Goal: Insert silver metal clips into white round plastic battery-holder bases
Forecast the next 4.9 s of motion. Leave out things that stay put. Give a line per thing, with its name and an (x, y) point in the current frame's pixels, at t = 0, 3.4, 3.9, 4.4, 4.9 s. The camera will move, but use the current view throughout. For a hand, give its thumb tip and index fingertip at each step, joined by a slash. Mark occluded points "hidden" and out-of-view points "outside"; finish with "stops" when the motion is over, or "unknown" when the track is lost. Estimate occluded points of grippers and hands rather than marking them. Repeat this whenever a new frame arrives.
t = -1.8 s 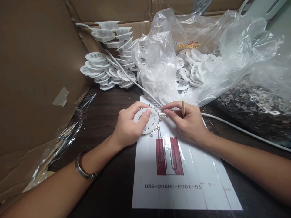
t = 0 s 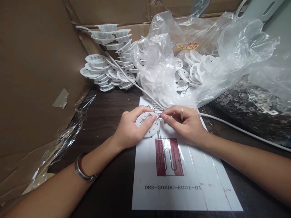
thin wooden stick: (182, 114) hidden hidden (221, 110) (185, 110)
left hand: (155, 118)/(154, 116) (147, 114)/(151, 114) (147, 113)/(150, 112) (148, 114)/(151, 113) (157, 120)/(153, 117)

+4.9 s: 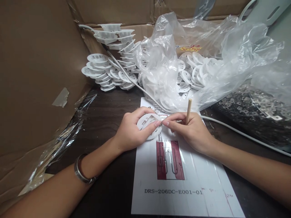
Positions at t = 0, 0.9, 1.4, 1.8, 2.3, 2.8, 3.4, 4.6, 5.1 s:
thin wooden stick: (189, 113) (190, 119) (188, 126) (180, 125) (182, 125) (183, 129) (177, 123) (191, 119) (191, 120)
left hand: (159, 122)/(155, 119) (154, 116)/(155, 117) (157, 119)/(159, 118) (159, 122)/(158, 120) (156, 118)/(158, 119) (155, 117)/(157, 117) (158, 121)/(158, 119) (155, 117)/(155, 115) (153, 117)/(155, 115)
right hand: (162, 123)/(163, 126) (165, 122)/(164, 123) (164, 123)/(166, 125) (163, 126)/(164, 125) (164, 127)/(166, 128) (165, 125)/(169, 127) (161, 126)/(163, 121) (166, 119)/(166, 119) (166, 120)/(165, 120)

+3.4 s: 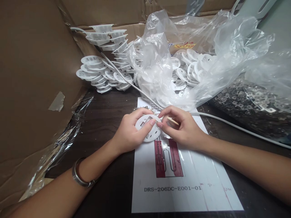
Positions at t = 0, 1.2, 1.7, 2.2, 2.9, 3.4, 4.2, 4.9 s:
thin wooden stick: (173, 121) (186, 116) (186, 117) (188, 118) (186, 114) (184, 115) (182, 115) (182, 109)
left hand: (154, 121)/(154, 119) (151, 116)/(151, 115) (150, 117)/(151, 115) (149, 115)/(152, 115) (153, 120)/(158, 117) (153, 120)/(158, 119) (153, 119)/(157, 121) (154, 120)/(160, 117)
right hand: (157, 125)/(159, 120) (162, 118)/(161, 118) (161, 119)/(160, 119) (161, 118)/(161, 117) (161, 118)/(160, 120) (160, 118)/(158, 121) (159, 119)/(155, 120) (157, 116)/(156, 122)

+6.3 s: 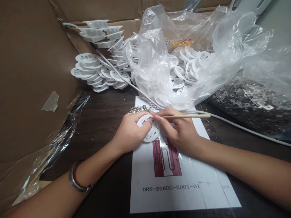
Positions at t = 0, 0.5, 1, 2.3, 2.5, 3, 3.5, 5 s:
white round plastic battery-holder base: (148, 128) (149, 128) (148, 127) (148, 127) (148, 127) (149, 127) (148, 127) (148, 118)
thin wooden stick: (181, 116) (181, 113) (180, 112) (182, 111) (183, 111) (183, 111) (181, 113) (187, 128)
left hand: (153, 119)/(158, 115) (154, 119)/(159, 115) (154, 119)/(158, 114) (154, 118)/(157, 114) (154, 118)/(158, 115) (155, 118)/(159, 114) (153, 120)/(157, 115) (151, 116)/(149, 104)
right hand: (157, 118)/(152, 119) (156, 117)/(152, 120) (156, 117)/(154, 121) (157, 116)/(152, 118) (157, 116)/(153, 119) (157, 115)/(153, 118) (157, 117)/(154, 121) (157, 120)/(155, 113)

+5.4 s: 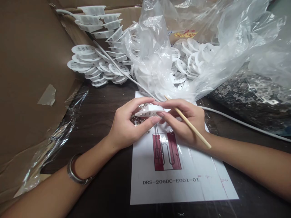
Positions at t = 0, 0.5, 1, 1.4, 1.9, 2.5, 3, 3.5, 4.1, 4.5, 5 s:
white round plastic battery-holder base: (149, 111) (150, 112) (154, 111) (155, 111) (156, 111) (155, 108) (140, 102) (142, 104) (144, 105) stops
thin wooden stick: (187, 122) (186, 122) (186, 120) (186, 120) (186, 120) (190, 124) (177, 115) (172, 109) (169, 113) stops
left hand: (158, 118)/(155, 102) (157, 121)/(159, 100) (153, 115)/(158, 106) (154, 114)/(151, 108) (154, 114)/(149, 110) (160, 122)/(148, 90) (154, 113)/(137, 91) (153, 117)/(141, 88) (158, 123)/(143, 91) (161, 125)/(147, 93) (160, 124)/(146, 93)
right hand: (159, 114)/(158, 107) (162, 116)/(159, 110) (160, 113)/(160, 107) (160, 114)/(159, 107) (160, 114)/(159, 106) (165, 116)/(162, 109) (177, 115)/(173, 81) (175, 111)/(177, 103) (171, 115)/(175, 107) (172, 115)/(176, 107) (170, 116)/(173, 107)

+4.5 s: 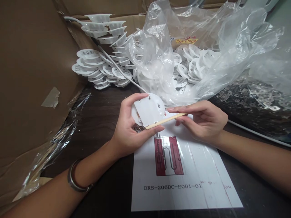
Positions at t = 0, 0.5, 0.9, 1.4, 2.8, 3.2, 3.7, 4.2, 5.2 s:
white round plastic battery-holder base: (148, 110) (148, 109) (150, 112) (149, 112) (156, 119) (151, 123) (148, 125) stops
thin wooden stick: (173, 117) (173, 117) (177, 120) (174, 119) (173, 128) (169, 125) (169, 110) (171, 110) (174, 122)
left hand: (164, 129)/(151, 97) (164, 129)/(151, 98) (166, 131)/(154, 99) (163, 128)/(154, 99) (160, 131)/(163, 108) (152, 117)/(160, 113) (150, 118)/(157, 118) (152, 115)/(156, 118) (149, 115)/(155, 118)
right hand: (175, 119)/(180, 112) (173, 120)/(176, 112) (171, 123)/(173, 119) (171, 121)/(169, 121) (162, 124)/(166, 124) (167, 124)/(164, 112) (170, 112)/(177, 109) (166, 114)/(175, 111) (178, 104)/(181, 114)

